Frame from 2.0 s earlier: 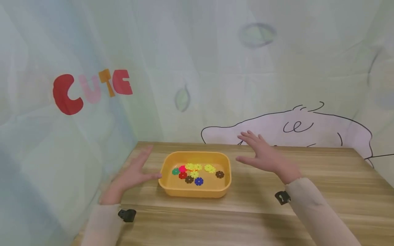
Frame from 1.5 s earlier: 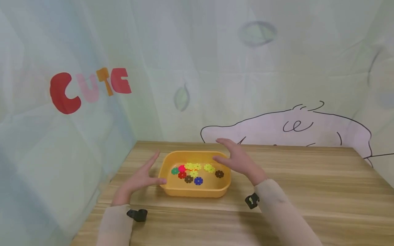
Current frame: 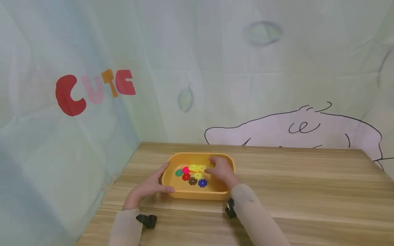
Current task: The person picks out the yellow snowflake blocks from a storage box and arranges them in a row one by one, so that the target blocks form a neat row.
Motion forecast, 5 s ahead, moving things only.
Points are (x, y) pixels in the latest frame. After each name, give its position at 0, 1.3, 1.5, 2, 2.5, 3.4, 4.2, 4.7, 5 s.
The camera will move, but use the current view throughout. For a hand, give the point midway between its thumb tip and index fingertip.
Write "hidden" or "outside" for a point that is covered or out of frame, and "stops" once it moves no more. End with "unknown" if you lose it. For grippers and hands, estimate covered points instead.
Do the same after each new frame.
yellow snowflake block: hidden (207, 168) (207, 169) (208, 169) (217, 161) (249, 161) (249, 167) stops
right hand: (200, 163) (199, 170) (199, 171) (198, 169) (206, 160) (238, 160) (240, 167) stops

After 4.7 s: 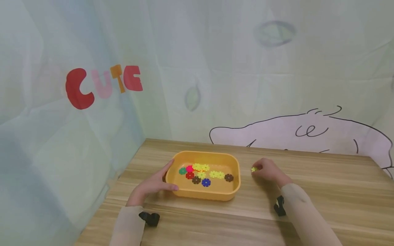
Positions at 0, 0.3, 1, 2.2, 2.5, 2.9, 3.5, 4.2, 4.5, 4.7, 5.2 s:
yellow snowflake block: (214, 175) (214, 175) (214, 175) (214, 175) (214, 175) (213, 174) (211, 174) (210, 173) (211, 170) (212, 167) (227, 162)
right hand: (244, 170) (244, 170) (242, 159) (203, 164) (201, 167) (201, 171) (202, 173) (201, 173) (200, 170) (202, 168) (216, 161)

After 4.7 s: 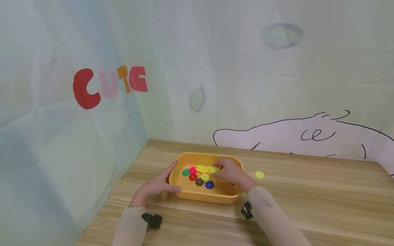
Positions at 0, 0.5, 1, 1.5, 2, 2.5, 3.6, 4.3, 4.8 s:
yellow snowflake block: (216, 169) (231, 164) (258, 163) (270, 168) (270, 173) stops
right hand: (205, 170) (220, 164) (245, 163) (258, 167) (259, 173) (258, 174) (256, 163) (227, 160) (209, 168)

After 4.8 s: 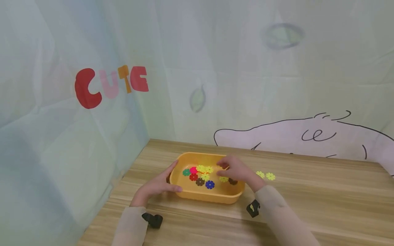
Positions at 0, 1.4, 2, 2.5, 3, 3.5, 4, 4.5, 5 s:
yellow snowflake block: (223, 179) hidden (215, 178) (216, 177) (216, 178) (216, 173) (227, 167) (255, 162) (277, 169)
right hand: (209, 168) (206, 177) (207, 177) (206, 178) (206, 179) (205, 174) (217, 167) (244, 162) (265, 168)

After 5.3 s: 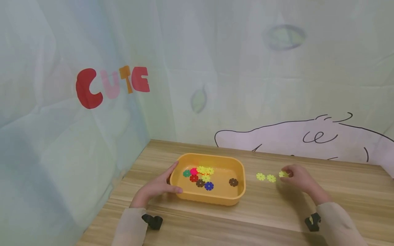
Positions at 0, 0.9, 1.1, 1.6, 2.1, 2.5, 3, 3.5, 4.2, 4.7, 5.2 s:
yellow snowflake block: (206, 178) (206, 178) (206, 178) (206, 178) (206, 178) (206, 178) (206, 178) hidden hidden (206, 173) (226, 166)
right hand: (272, 174) (274, 178) (273, 179) (270, 167) (247, 159) (219, 162) (198, 169) (195, 175) (195, 177) (196, 173) (216, 166)

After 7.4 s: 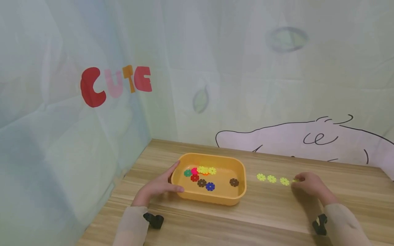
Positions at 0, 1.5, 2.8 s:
right hand: (285, 179) (208, 161) (201, 169)

